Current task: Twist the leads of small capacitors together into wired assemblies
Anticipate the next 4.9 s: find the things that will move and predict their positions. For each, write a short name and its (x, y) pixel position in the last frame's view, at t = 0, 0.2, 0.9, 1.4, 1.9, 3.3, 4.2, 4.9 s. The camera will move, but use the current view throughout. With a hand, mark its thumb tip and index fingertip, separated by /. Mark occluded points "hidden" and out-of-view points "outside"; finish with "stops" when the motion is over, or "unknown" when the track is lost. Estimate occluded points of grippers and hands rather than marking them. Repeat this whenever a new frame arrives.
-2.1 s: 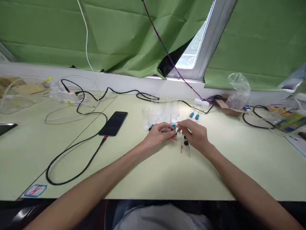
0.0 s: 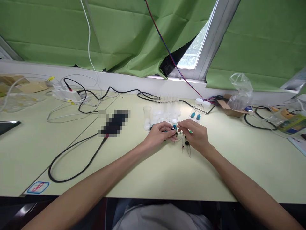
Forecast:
left hand: (179, 130)/(174, 130) (179, 130)/(173, 129) (175, 128)/(171, 127) (174, 127)/(169, 126) (174, 128)/(169, 127) (171, 128)/(169, 128) (172, 128)/(170, 128) (174, 128)/(169, 127)
right hand: (182, 127)/(177, 128) (182, 126)/(177, 128) (178, 125)/(176, 126) (176, 126)/(175, 127) (176, 127)/(176, 130) (175, 127)/(178, 134) (176, 128)/(176, 134) (176, 126)/(174, 135)

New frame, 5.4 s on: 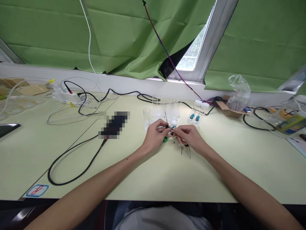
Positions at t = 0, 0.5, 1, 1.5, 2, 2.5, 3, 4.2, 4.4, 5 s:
right hand: (174, 128)/(174, 138) (174, 129)/(177, 140) (173, 128)/(171, 136) (174, 126)/(169, 133) (175, 126)/(174, 132) (179, 123)/(176, 131) (179, 125)/(174, 126) (180, 123)/(177, 128) (180, 123)/(177, 126) (180, 124)/(175, 125)

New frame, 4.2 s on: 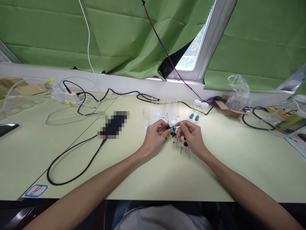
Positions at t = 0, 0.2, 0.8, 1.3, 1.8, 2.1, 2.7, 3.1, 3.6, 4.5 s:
left hand: (174, 130)/(168, 129) (173, 129)/(167, 129) (173, 128)/(167, 128) (172, 127)/(169, 125) (172, 128)/(170, 121) (173, 128)/(170, 120) (174, 128)/(172, 122) (173, 128)/(171, 122) (173, 127)/(171, 122) (171, 128)/(171, 126)
right hand: (180, 122)/(177, 128) (179, 122)/(176, 126) (179, 124)/(175, 125) (179, 125)/(175, 126) (179, 125)/(176, 126) (179, 126)/(176, 127) (178, 129)/(176, 127) (175, 130)/(175, 128) (175, 129)/(176, 127) (177, 125)/(175, 132)

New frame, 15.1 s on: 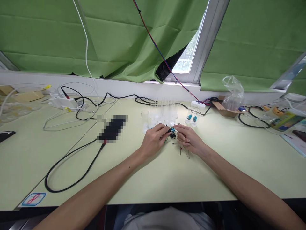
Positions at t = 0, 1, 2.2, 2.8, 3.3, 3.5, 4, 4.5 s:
small black capacitor with wire leads: (168, 130) (164, 128) (166, 129) (169, 135) (170, 135) (170, 136) hidden hidden
left hand: (170, 133)/(171, 132) (168, 129)/(167, 128) (169, 131)/(168, 131) (171, 137)/(173, 135) (171, 137)/(173, 135) (173, 139)/(174, 136) (172, 136)/(170, 128) (171, 137)/(171, 141)
right hand: (175, 127)/(175, 128) (180, 121)/(181, 122) (176, 130)/(176, 131) (177, 125)/(177, 125) (178, 125)/(179, 131) (179, 125)/(179, 130) (175, 130)/(175, 134) (172, 134)/(170, 138)

